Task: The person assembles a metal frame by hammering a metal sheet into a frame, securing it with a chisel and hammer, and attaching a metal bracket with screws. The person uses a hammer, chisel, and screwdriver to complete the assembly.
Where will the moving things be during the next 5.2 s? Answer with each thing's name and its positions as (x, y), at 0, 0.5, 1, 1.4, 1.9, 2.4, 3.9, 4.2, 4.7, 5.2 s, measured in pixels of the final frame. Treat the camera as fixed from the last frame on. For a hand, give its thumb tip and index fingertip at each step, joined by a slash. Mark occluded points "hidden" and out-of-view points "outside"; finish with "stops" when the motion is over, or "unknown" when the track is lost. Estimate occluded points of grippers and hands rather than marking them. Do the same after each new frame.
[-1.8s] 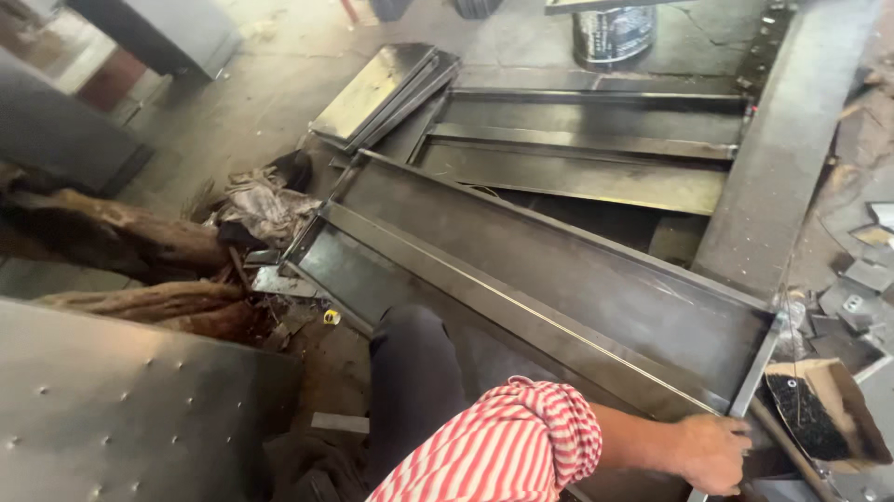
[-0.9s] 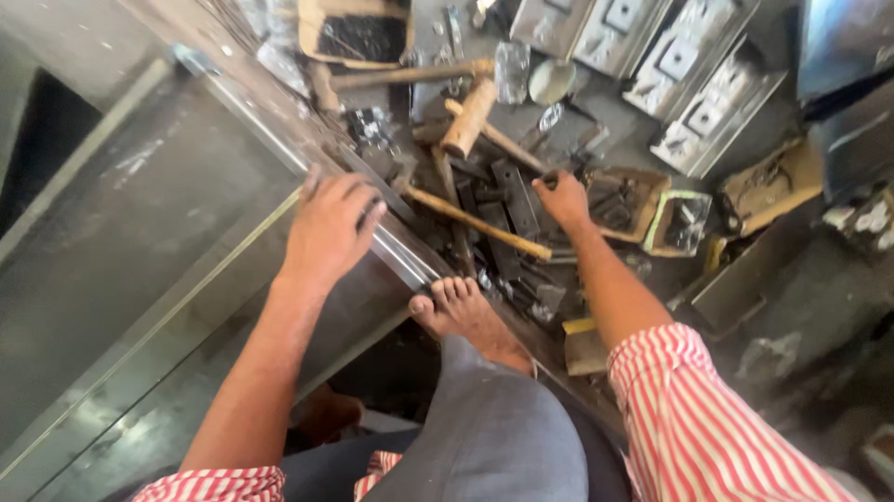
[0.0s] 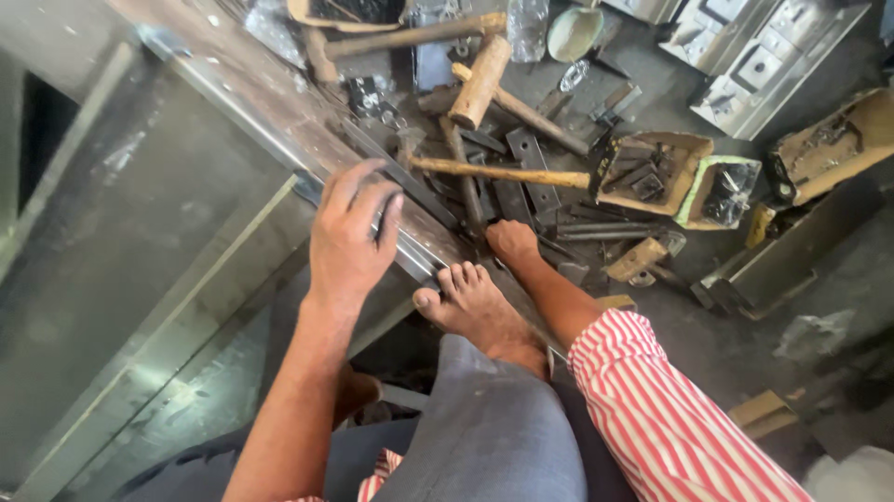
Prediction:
long steel shelf panel with center rib: (161, 321) (146, 313) (147, 291) stops
small hammer with yellow wooden handle: (489, 172) (489, 172) (489, 172) (489, 172) (482, 191) (505, 169) (654, 215) (678, 251) (484, 269) (506, 232)
short steel punch chisel: hidden (522, 204) (500, 180) (374, 201) (294, 135) (323, 149) (374, 150) (374, 141) (363, 168) (379, 153)
left hand: (397, 196)/(392, 186) (411, 195)/(406, 183) (447, 222)/(445, 205) (398, 189)/(399, 184) (317, 140)/(293, 121) (333, 161)/(317, 150) (370, 163)/(369, 147) (371, 167)/(376, 144) (367, 176)/(373, 153) (376, 178)/(375, 156)
right hand: (498, 235)/(500, 239) (530, 188)/(523, 196) (490, 203)/(490, 167) (456, 200)/(462, 189) (504, 215)/(511, 204) (514, 224)/(534, 219) (505, 256)/(508, 246) (508, 263)/(510, 255) (516, 285)/(511, 261) (510, 252)/(516, 231)

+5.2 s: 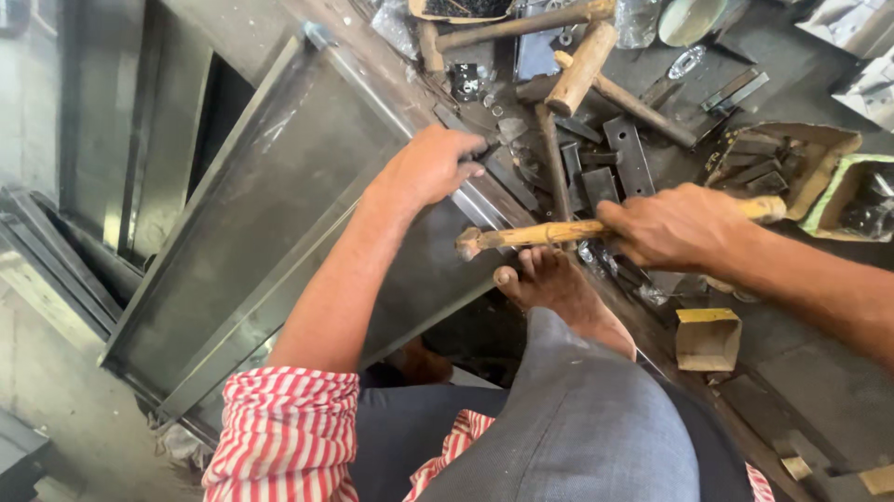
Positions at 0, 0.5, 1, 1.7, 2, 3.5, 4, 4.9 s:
small hammer with yellow wooden handle: (601, 229) (705, 146) (756, 208) (661, 164) (622, 273) (621, 185) stops
short steel punch chisel: (478, 153) (476, 165) (479, 158) (479, 151) (477, 191) hidden hidden hidden
small narrow metal bracket: (735, 92) (735, 92) (735, 92) (735, 92) (735, 92) (735, 92) (740, 101) (496, 65)
left hand: (474, 177)/(474, 157) (475, 184)/(470, 168) (472, 181)/(474, 163) (475, 188)/(483, 167) (463, 145)/(455, 136) (429, 119)/(408, 140) (424, 138)/(410, 138) (479, 129)/(478, 115)
right hand: (604, 248)/(612, 228) (664, 215)/(665, 225) (636, 243)/(648, 249) (645, 241)/(657, 252) (624, 288)/(640, 278) (574, 138)/(598, 127) (656, 139)/(665, 126) (651, 60)/(663, 52)

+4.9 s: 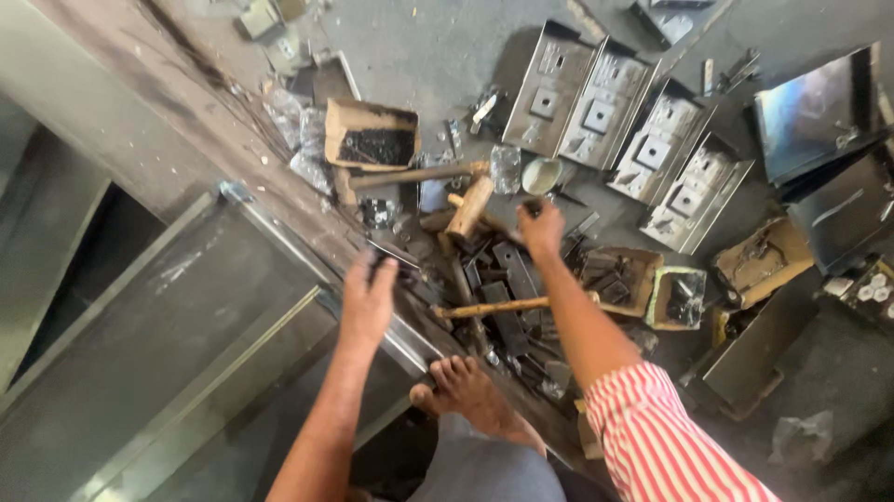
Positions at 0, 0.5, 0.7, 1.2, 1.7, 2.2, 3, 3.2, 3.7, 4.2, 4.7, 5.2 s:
long steel shelf panel with center rib: (196, 397) (196, 397) (196, 397) (196, 397) (196, 397) (196, 397) (179, 444) (178, 444) (179, 438) (178, 444) (199, 438) (165, 429)
small narrow metal bracket: (394, 254) (261, 270) (205, 281) (220, 238) (246, 230) (257, 255) hidden hidden hidden hidden hidden (244, 240)
thin metal screw: hidden hidden hidden hidden (544, 211) (411, 219) (287, 229) (283, 229) (273, 235) (272, 242) hidden hidden
left hand: (391, 260)/(389, 249) (273, 295)/(273, 285) (248, 289)/(245, 286) (275, 250)/(263, 243) (274, 242)/(261, 234) (277, 228)/(270, 231) (246, 220)/(233, 228) (251, 222)/(244, 230) (254, 225)/(249, 233) (253, 227)/(248, 234) (256, 219)/(254, 230) (210, 206)/(198, 226)
right hand: (516, 200)/(523, 194) (532, 181)/(534, 177) (546, 185)/(544, 179) (554, 205)/(557, 204) (544, 214)/(547, 213) (428, 225)/(429, 221) (304, 226)/(299, 228) (295, 222)/(292, 226) (283, 228)/(284, 230) (279, 234)/(279, 230) (341, 219)/(343, 213) (547, 177)/(550, 173)

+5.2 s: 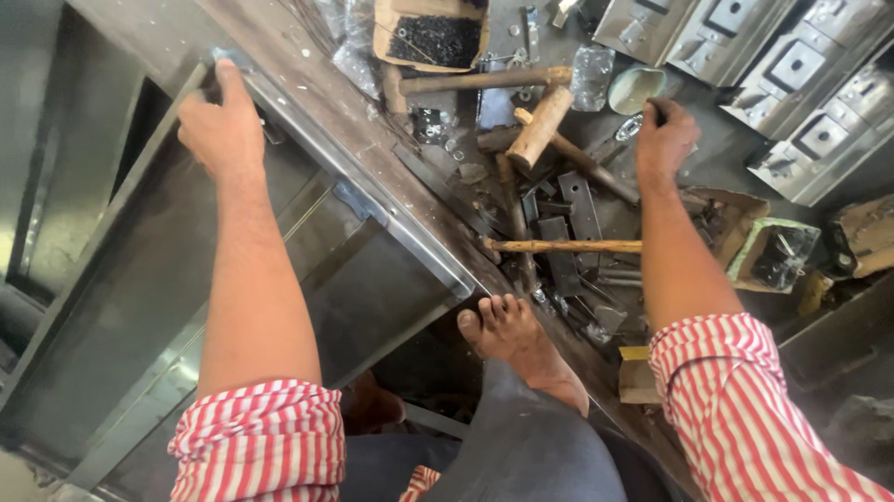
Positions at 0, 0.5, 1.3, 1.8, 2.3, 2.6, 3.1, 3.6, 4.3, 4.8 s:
long steel shelf panel with center rib: (210, 342) (210, 342) (210, 342) (210, 342) (210, 342) (210, 342) (210, 342) (210, 342) (261, 242) (290, 160)
small narrow metal bracket: (265, 128) (265, 115) (395, 213) (401, 212) (409, 217) (422, 209) (389, 199) hidden hidden hidden
thin metal screw: hidden hidden (415, 189) (416, 200) (423, 190) (445, 172) hidden hidden hidden hidden
left hand: (231, 66)/(215, 90) (237, 79)/(224, 82) (368, 191)/(371, 184) (375, 191)/(377, 182) (385, 190)/(386, 181) (398, 188)/(395, 180) (405, 184)/(384, 162) (286, 331)/(260, 328) (300, 375)/(276, 394) (305, 295)/(324, 297)
right hand: (649, 108)/(655, 102) (666, 98)/(672, 91) (432, 187)/(427, 182) (420, 192)/(417, 189) (432, 190)/(430, 187) (457, 179)/(449, 171) (507, 69)/(493, 56) outside (655, 65)/(665, 59) (650, 98)/(655, 82)

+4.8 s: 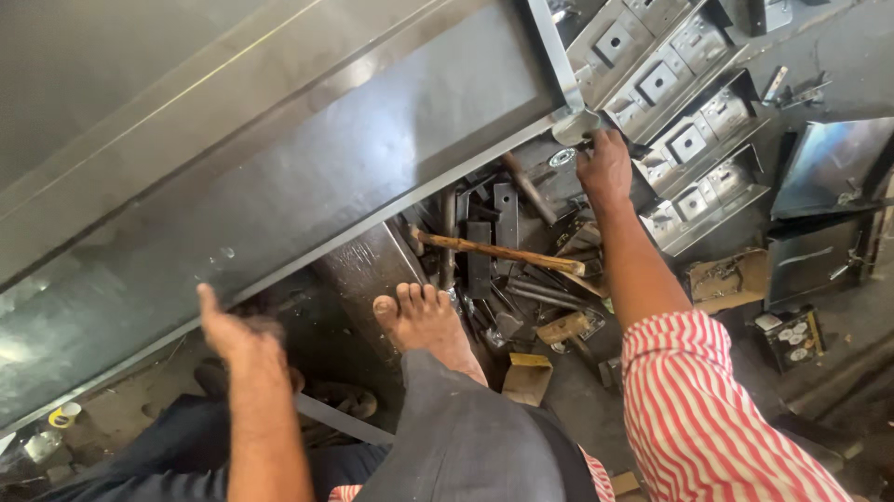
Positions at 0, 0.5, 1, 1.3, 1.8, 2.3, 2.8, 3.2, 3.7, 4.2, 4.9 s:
long steel shelf panel with center rib: (237, 125) (222, 138) (131, 163) (67, 163) (179, 30) (179, 30) (179, 30) (179, 30) (199, 42) (216, 38) (171, 72)
L-shaped steel try square: (342, 421) (342, 421) hidden hidden hidden (232, 394) (262, 365) (242, 443) outside (155, 314) (177, 286)
left hand: (203, 288)/(223, 295) (216, 292)/(232, 289) (229, 273)/(238, 294) (184, 308)/(198, 320) outside (279, 423)/(280, 425) (289, 360)/(280, 378) (204, 464)/(232, 443) outside (211, 280)/(207, 275) (223, 238)/(181, 230)
right hand: (577, 156)/(583, 145) (486, 215)/(484, 194) (469, 219)/(467, 178) (447, 204)/(442, 175) (381, 379)/(376, 362) (421, 241)/(432, 223) (416, 277)/(395, 264) (429, 254)/(420, 240) (384, 202)/(369, 194) (409, 168)/(401, 169) (410, 156)/(391, 165)

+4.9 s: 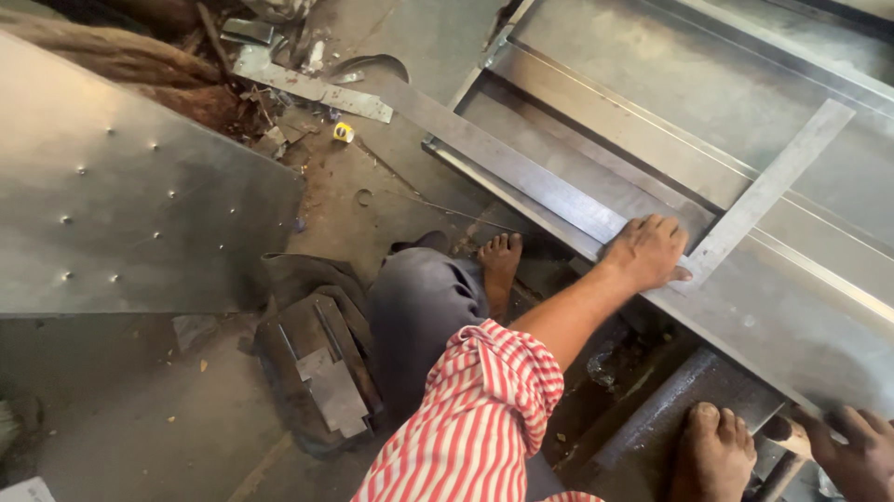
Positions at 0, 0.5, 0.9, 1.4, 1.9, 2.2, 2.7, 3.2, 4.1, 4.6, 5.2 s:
long steel shelf panel with center rib: (705, 174) (698, 169) (699, 165) (690, 170) (752, 197) (752, 197) (752, 197) (752, 197) (773, 236) (802, 240) (764, 246)
L-shaped steel try square: (684, 272) (671, 272) (692, 286) (695, 292) (715, 298) (710, 292) (708, 302) (695, 312) (698, 306) (533, 91) hidden
dark pointed metal scriber: hidden hidden hidden hidden hidden (884, 363) (810, 301) (748, 342) (766, 348) (804, 369) (845, 421)
left hand: (688, 279)/(676, 242) (672, 275)/(658, 239) (694, 292)/(683, 253) (701, 297)/(689, 259) (711, 296)/(707, 261) (695, 299)/(690, 271) (694, 308)/(686, 282) (692, 305)/(685, 279) (715, 291)/(691, 260) (532, 79)/(504, 119) (395, 199)/(378, 217)
right hand: (813, 415)/(795, 399) (802, 420)/(796, 411) (779, 410)/(787, 408) (699, 417)/(702, 418) (704, 430)/(715, 423) (884, 375)/(889, 368) (800, 308)/(803, 309) (748, 322)/(752, 330) (746, 384)/(750, 367) (754, 394)/(774, 387) (825, 447)/(820, 442)

